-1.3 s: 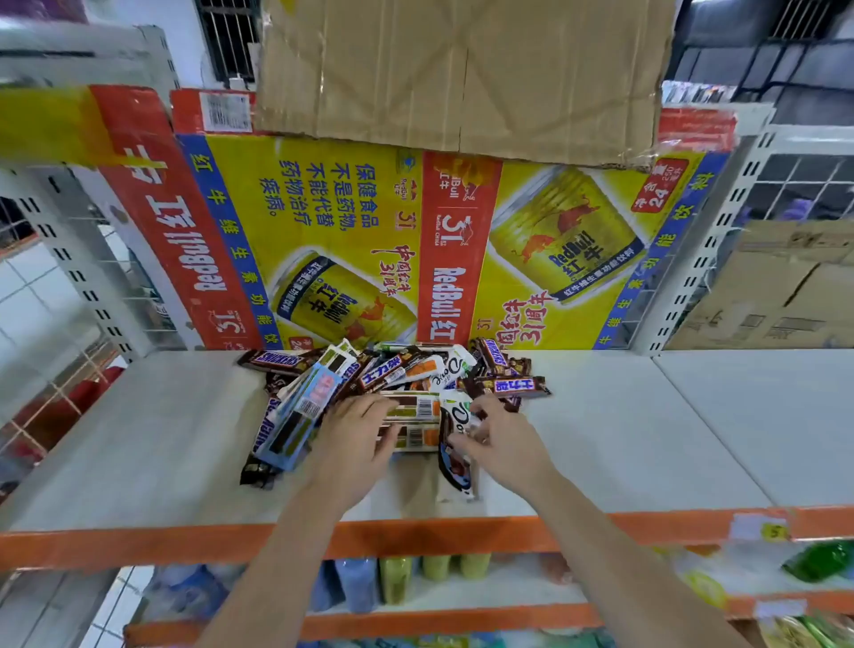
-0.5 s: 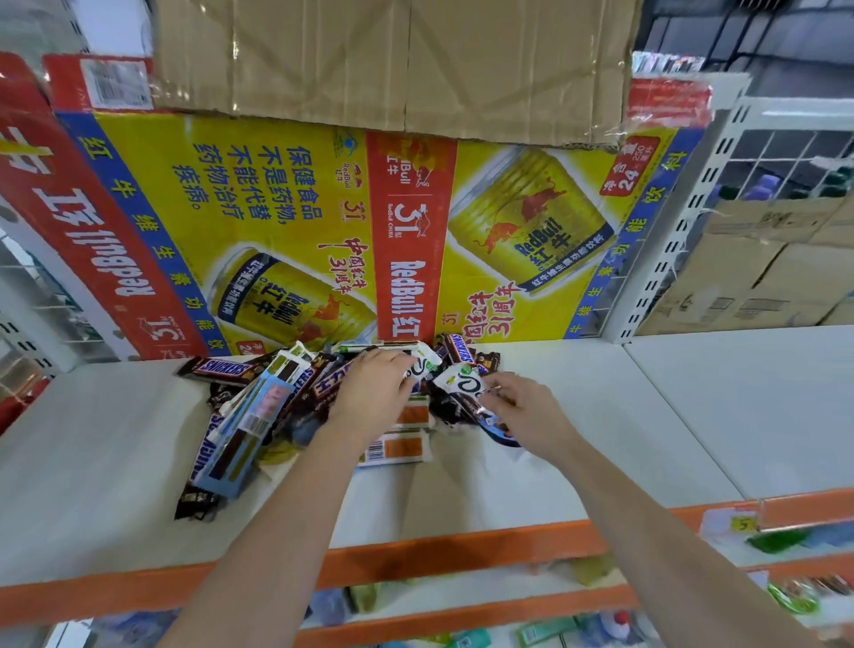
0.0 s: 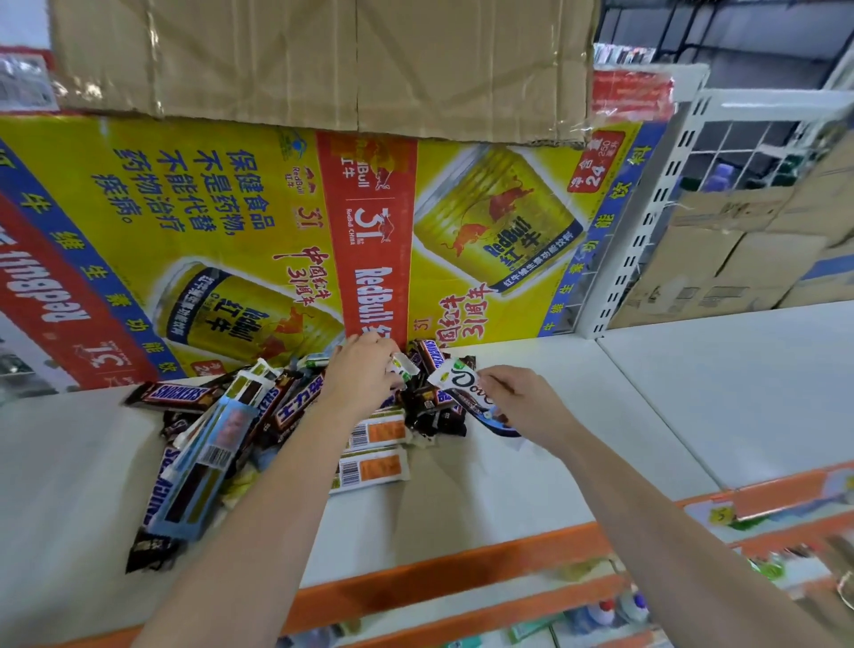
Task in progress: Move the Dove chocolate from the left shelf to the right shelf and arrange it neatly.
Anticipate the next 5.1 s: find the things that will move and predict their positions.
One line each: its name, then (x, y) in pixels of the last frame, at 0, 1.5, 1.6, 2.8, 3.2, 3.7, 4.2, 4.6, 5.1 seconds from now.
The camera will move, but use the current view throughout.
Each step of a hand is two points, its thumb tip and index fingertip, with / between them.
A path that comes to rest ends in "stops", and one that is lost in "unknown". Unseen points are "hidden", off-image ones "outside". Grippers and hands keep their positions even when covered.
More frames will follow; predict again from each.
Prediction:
white and blue Dove bar: (478, 398) (481, 407) (501, 403) outside outside outside outside outside outside
white and brown Dove bar: (399, 369) (413, 431) (436, 425) outside outside outside outside outside outside
left hand: (404, 373)/(396, 345) (393, 416)/(390, 402) (416, 414)/(419, 401) outside outside outside outside outside outside
right hand: (485, 376)/(480, 395) (490, 419)/(488, 391) (512, 414)/(511, 389) outside outside outside outside outside outside

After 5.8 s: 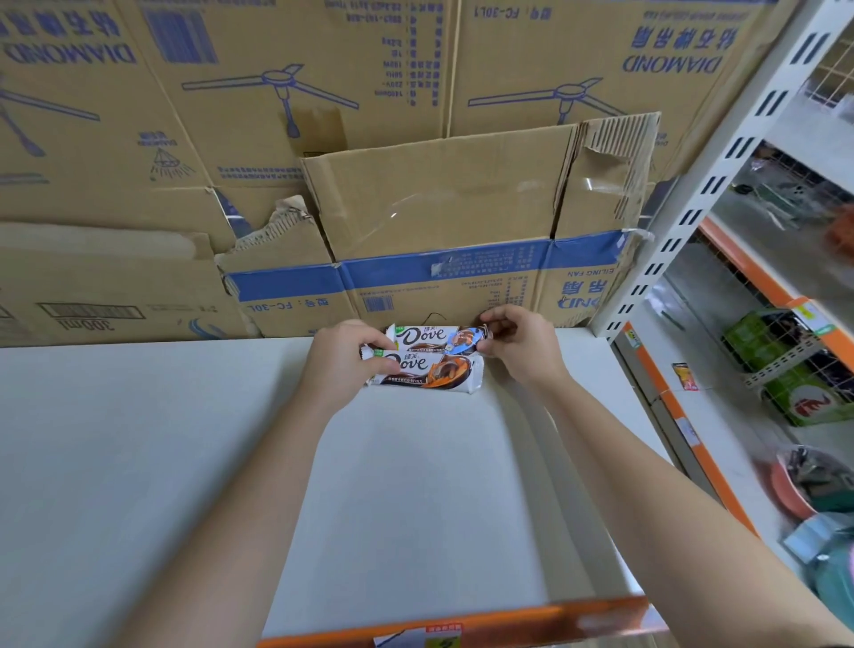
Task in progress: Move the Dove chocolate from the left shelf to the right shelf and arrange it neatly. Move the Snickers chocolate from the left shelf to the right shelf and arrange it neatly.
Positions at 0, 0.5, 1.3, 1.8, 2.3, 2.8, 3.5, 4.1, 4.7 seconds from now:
white and blue Dove bar: (436, 337) (437, 326) (450, 318) hidden hidden hidden hidden hidden hidden
white and brown Dove bar: (424, 370) (425, 357) (441, 334) stops
left hand: (399, 363)/(395, 347) (401, 355)/(391, 336) (417, 339)/(400, 326) (326, 351)/(318, 344) outside outside outside outside outside
right hand: (480, 349)/(481, 323) (479, 333)/(476, 317) (512, 357)/(506, 358) (419, 345)/(417, 343) outside outside outside outside outside

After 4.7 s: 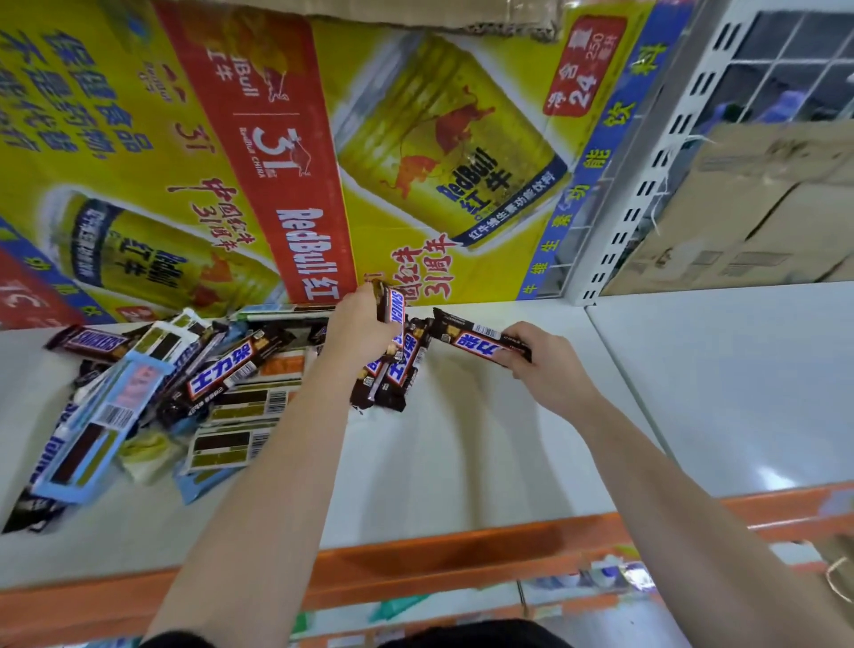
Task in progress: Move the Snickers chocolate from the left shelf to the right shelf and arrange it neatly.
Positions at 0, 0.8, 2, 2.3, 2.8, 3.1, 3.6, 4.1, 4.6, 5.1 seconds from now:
brown Snickers bar: (480, 341) (591, 365) outside outside outside (837, 288) (822, 285) (817, 283) stops
brown Snickers bar: (392, 318) (487, 331) (851, 311) (847, 309) (838, 325) (836, 324) (827, 319) (830, 315) (822, 295) (822, 288)
left hand: (400, 323)/(378, 294) (500, 325)/(492, 321) outside outside outside/(850, 308) outside/(853, 310) (841, 317)/(840, 307) (845, 314)/(839, 303) (841, 295)/(828, 283) (833, 290)/(824, 279)
right hand: (497, 348)/(499, 343) (603, 352)/(609, 353) outside outside outside outside outside outside outside outside

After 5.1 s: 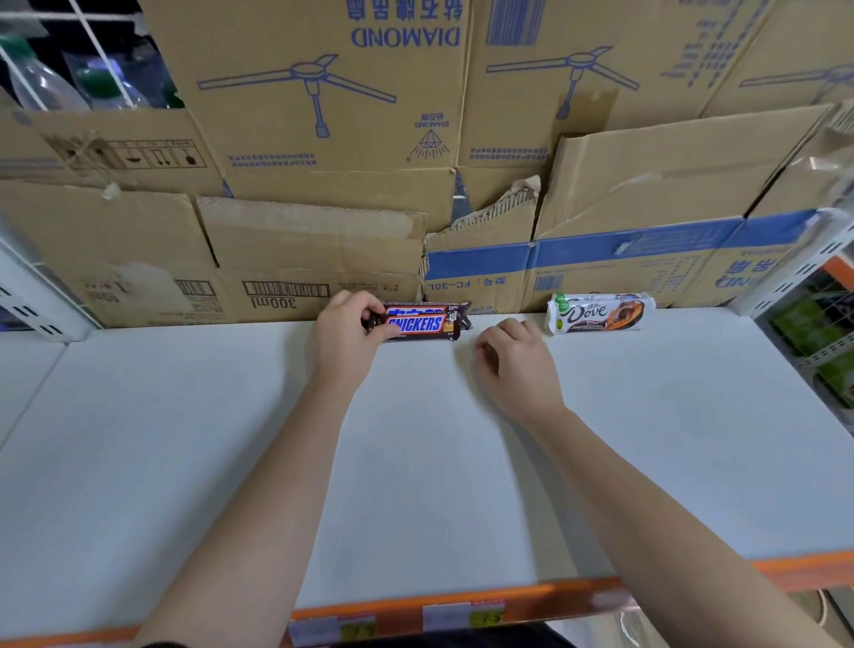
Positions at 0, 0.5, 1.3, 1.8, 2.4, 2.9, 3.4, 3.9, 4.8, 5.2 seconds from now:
brown Snickers bar: (412, 323) (417, 329) (413, 337) (420, 349) (416, 332) (418, 326) stops
left hand: (398, 329)/(384, 315) (398, 345)/(391, 319) (393, 354)/(389, 343) (390, 348)/(407, 342) (391, 334)/(387, 314) (394, 331)/(389, 315) (304, 341)/(297, 334) outside outside outside
right hand: (487, 351)/(486, 353) (487, 354)/(486, 353) (482, 354)/(479, 339) (456, 355)/(459, 337) (460, 334)/(463, 317) (476, 351)/(473, 350) (399, 343)/(394, 332) outside outside outside

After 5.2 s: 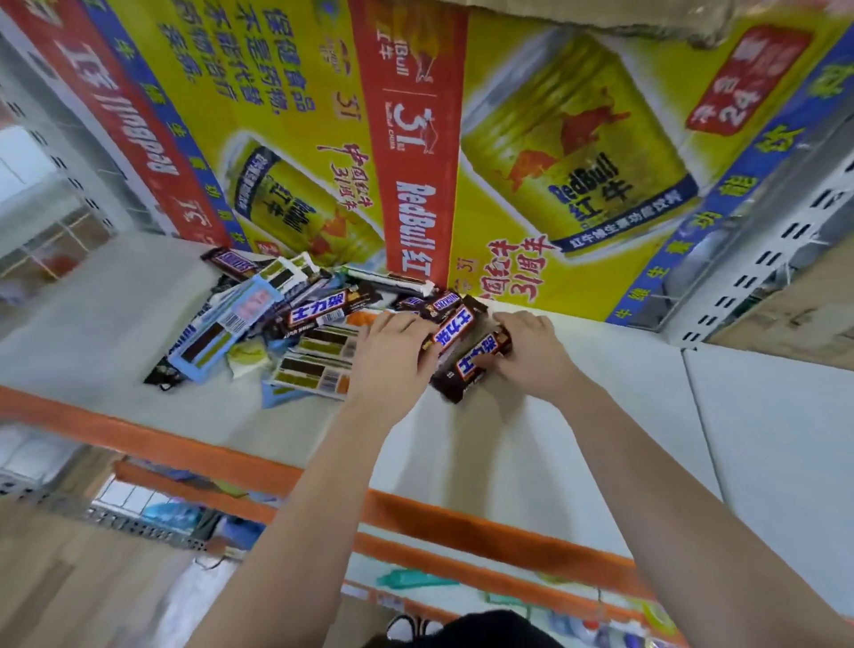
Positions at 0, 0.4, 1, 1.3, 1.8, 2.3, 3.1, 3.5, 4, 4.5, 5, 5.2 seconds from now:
brown Snickers bar: (474, 361) (505, 379) (600, 375) (733, 425) outside outside outside outside outside stops
brown Snickers bar: (452, 329) (452, 342) (479, 355) (605, 389) outside outside outside outside outside outside outside outside
left hand: (432, 344)/(431, 332) (476, 306)/(477, 291) (520, 329)/(521, 314) (617, 360)/(626, 334) outside outside outside outside outside outside outside outside
right hand: (471, 358)/(490, 321) (511, 391)/(532, 363) (621, 396)/(618, 393) (753, 453)/(745, 449) outside outside outside outside outside outside outside outside

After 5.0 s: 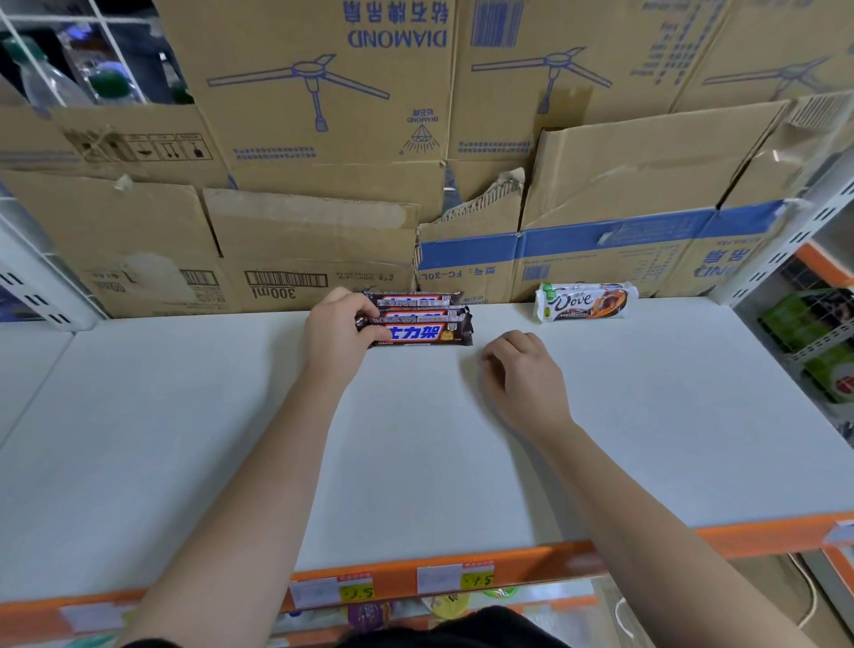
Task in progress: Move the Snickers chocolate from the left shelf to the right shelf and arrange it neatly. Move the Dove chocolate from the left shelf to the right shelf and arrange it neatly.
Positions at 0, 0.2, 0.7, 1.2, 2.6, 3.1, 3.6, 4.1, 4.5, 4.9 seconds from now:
left hand: (386, 333)/(375, 319) (388, 331)/(374, 315) (248, 389)/(249, 389) outside outside outside outside outside outside outside
right hand: (491, 363)/(489, 364) (492, 364)/(489, 364) (368, 373)/(353, 361) outside outside outside outside outside outside outside

